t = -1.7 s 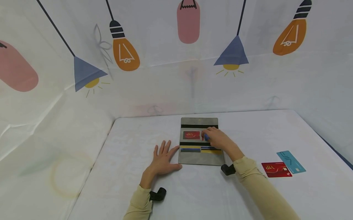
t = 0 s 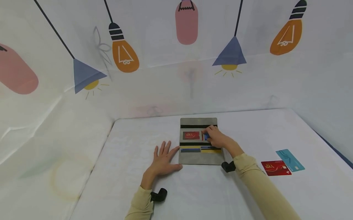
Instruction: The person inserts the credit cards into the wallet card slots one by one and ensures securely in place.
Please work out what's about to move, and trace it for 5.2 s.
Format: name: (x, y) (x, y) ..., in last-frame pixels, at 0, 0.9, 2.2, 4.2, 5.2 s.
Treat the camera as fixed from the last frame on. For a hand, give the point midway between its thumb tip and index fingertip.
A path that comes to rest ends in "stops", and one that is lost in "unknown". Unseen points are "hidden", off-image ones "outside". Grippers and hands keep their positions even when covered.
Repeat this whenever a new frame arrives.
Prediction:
teal card: (290, 160) (290, 160) (290, 160) (286, 160) (280, 148)
right hand: (207, 137) (204, 137) (236, 146) (284, 154) (286, 138)

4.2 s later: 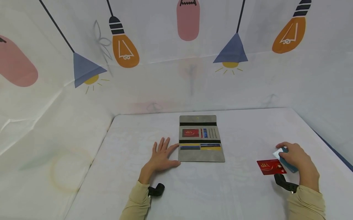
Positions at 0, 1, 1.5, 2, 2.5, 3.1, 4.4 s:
teal card: (286, 159) (279, 146) (268, 142) (254, 139) (240, 136) (227, 131) (219, 130)
right hand: (284, 153) (286, 136) (276, 132) (262, 130) (249, 129) (237, 126) (226, 126)

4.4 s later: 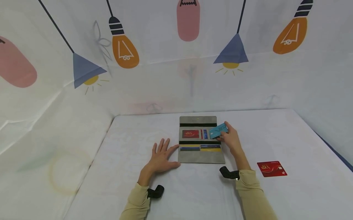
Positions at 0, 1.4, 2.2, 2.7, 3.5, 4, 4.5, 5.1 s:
teal card: (219, 131) (215, 131) (216, 132) (211, 133) (210, 133) stops
right hand: (227, 127) (222, 130) (223, 131) (217, 134) (216, 131) (214, 132) (210, 135) (209, 136)

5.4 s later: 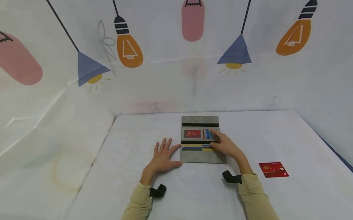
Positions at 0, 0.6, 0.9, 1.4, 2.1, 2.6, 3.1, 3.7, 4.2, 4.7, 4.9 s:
red VIP card: (274, 170) (274, 170) (274, 170) (271, 165) (270, 151) (272, 150) (273, 150) (278, 151) (277, 149) (270, 151) (264, 150)
right hand: (213, 137) (250, 143) (263, 148) (280, 153) (278, 147) (276, 150) (279, 151) (281, 151) (281, 150) (276, 146) (269, 144)

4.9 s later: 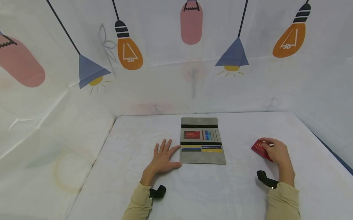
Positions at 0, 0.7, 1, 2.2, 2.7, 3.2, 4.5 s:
red VIP card: (262, 150) (246, 145) (237, 142) (219, 135) stops
right hand: (267, 144) (248, 140) (239, 136) (220, 129) (217, 132) (216, 132) (220, 131)

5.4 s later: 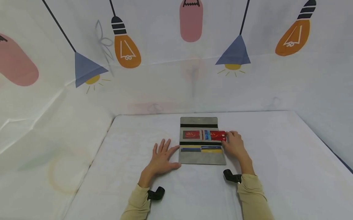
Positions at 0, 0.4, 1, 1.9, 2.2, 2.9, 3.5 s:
right hand: (227, 139) (226, 138) (215, 138) (217, 140) stops

